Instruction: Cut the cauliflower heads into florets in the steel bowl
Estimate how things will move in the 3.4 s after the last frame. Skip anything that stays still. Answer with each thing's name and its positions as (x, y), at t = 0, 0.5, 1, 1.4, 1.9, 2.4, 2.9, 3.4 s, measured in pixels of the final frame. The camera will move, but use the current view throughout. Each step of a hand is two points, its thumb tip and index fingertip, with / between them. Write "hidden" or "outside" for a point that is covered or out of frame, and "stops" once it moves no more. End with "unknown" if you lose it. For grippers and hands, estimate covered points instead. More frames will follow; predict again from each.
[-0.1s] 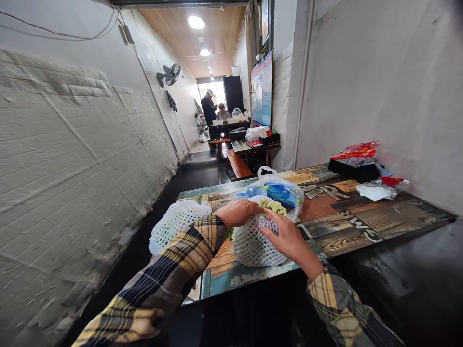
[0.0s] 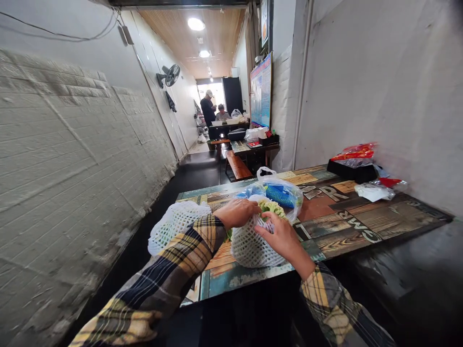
white foam net sleeve: (255, 244) (247, 247) (247, 248) (250, 221) (258, 247) (276, 257) (280, 247) (277, 257)
left hand: (250, 214)/(257, 217) (232, 202)/(232, 204) (230, 228)/(239, 228) (230, 246)/(233, 249) (227, 228)/(230, 229) (221, 201)/(218, 192) (225, 221)/(221, 205) (258, 226)/(250, 205)
right hand: (257, 228)/(261, 217) (248, 258)/(253, 267) (259, 250)/(247, 238) (240, 257)/(236, 244) (247, 266)/(252, 280) (287, 253)/(285, 256) (286, 231)/(281, 227) (284, 236)/(281, 228)

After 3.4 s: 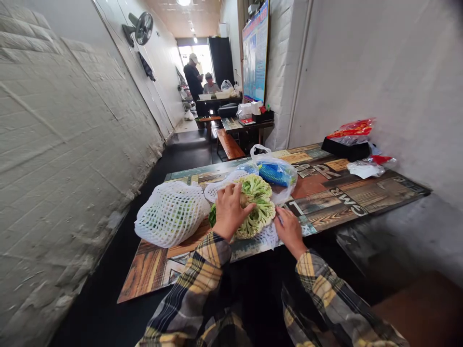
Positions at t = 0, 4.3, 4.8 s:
white foam net sleeve: (269, 234) (273, 182) (273, 182)
clear plastic bag with blue packages: (273, 174) (286, 172) (320, 172)
right hand: (277, 214)/(274, 206) (317, 151)/(310, 155) (349, 152)/(363, 150)

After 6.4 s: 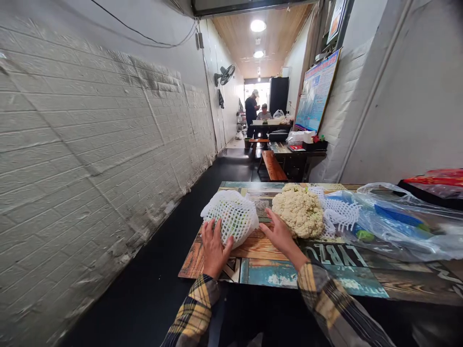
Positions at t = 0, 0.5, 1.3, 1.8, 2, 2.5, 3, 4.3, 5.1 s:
smaller cauliflower head with green stalks: (230, 217) (242, 218) (250, 225) (237, 229) (238, 233) (235, 229) (236, 225) (240, 224) (229, 235)
white foam net sleeve: (230, 217) (242, 218) (251, 225) (237, 232) (238, 242) (236, 236) (237, 237) (238, 226) (253, 251)
left hand: (228, 236)/(221, 220) (229, 233)/(234, 216) (278, 273)/(278, 245) (278, 229)/(287, 220) (276, 223)/(273, 223) (275, 215)/(270, 215) (244, 189)/(242, 189) (244, 233)/(246, 232) (209, 183)/(208, 190)
right hand: (260, 222)/(262, 208) (243, 246)/(243, 247) (279, 236)/(275, 232) (261, 238)/(257, 234) (262, 236)/(259, 237) (258, 231)/(256, 240) (260, 256)/(258, 264) (238, 242)/(243, 251) (257, 279)/(260, 289)

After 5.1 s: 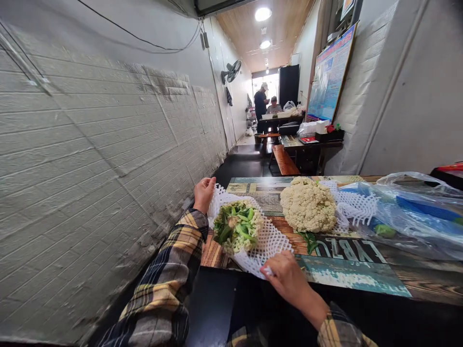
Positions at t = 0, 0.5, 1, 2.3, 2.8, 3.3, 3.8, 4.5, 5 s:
smaller cauliflower head with green stalks: (237, 227) (242, 220) (242, 223) (292, 232) (282, 225) (271, 217) (261, 210) (253, 211) (256, 207)
white foam net sleeve: (260, 244) (255, 237) (248, 251) (252, 240) (251, 239) (252, 241) (254, 244) (253, 240) (253, 240)
left hand: (215, 179)/(215, 185) (199, 210)/(198, 214) (225, 228)/(227, 218) (235, 231)/(238, 217) (238, 229)/(240, 218) (236, 231)/(239, 218) (236, 230)/(238, 216) (239, 219)/(234, 206) (256, 212)/(253, 200)
right hand: (262, 269)/(265, 278) (301, 244)/(300, 247) (267, 233)/(263, 218) (299, 244)/(292, 230) unknown

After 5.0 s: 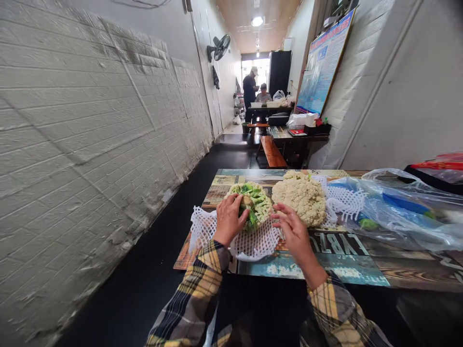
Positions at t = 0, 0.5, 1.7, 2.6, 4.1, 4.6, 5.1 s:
large cauliflower head with a dark leaf: (299, 199) (299, 199) (299, 199) (300, 195) (285, 190) (295, 196) hidden
smaller cauliflower head with green stalks: (248, 204) (249, 203) (253, 207) (251, 208) (251, 207) (238, 196) (250, 194)
white foam net sleeve: (247, 242) (258, 237) stops
left hand: (247, 210)/(244, 197) (242, 203)/(244, 185) (244, 211)/(236, 187) (242, 213)/(233, 190) (244, 211)/(230, 191) (234, 198)/(219, 183) (246, 197)/(245, 177)
right hand: (279, 220)/(276, 206) (271, 243)/(264, 241) (310, 234)/(307, 226) (333, 225)/(331, 223) (299, 196)/(301, 194) (315, 198)/(309, 196) unknown

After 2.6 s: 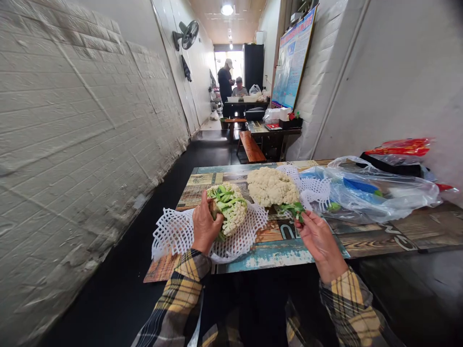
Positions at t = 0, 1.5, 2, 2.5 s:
large cauliflower head with a dark leaf: (273, 189) (261, 186) (269, 190) hidden
smaller cauliflower head with green stalks: (226, 207) (226, 207) (212, 196) (225, 193)
left hand: (217, 214)/(206, 191) (218, 212)/(202, 192) (208, 199)/(189, 185) (221, 196)/(219, 176)
right hand: (302, 214)/(301, 212) (273, 190)/(276, 188) (286, 190)/(282, 189) unknown

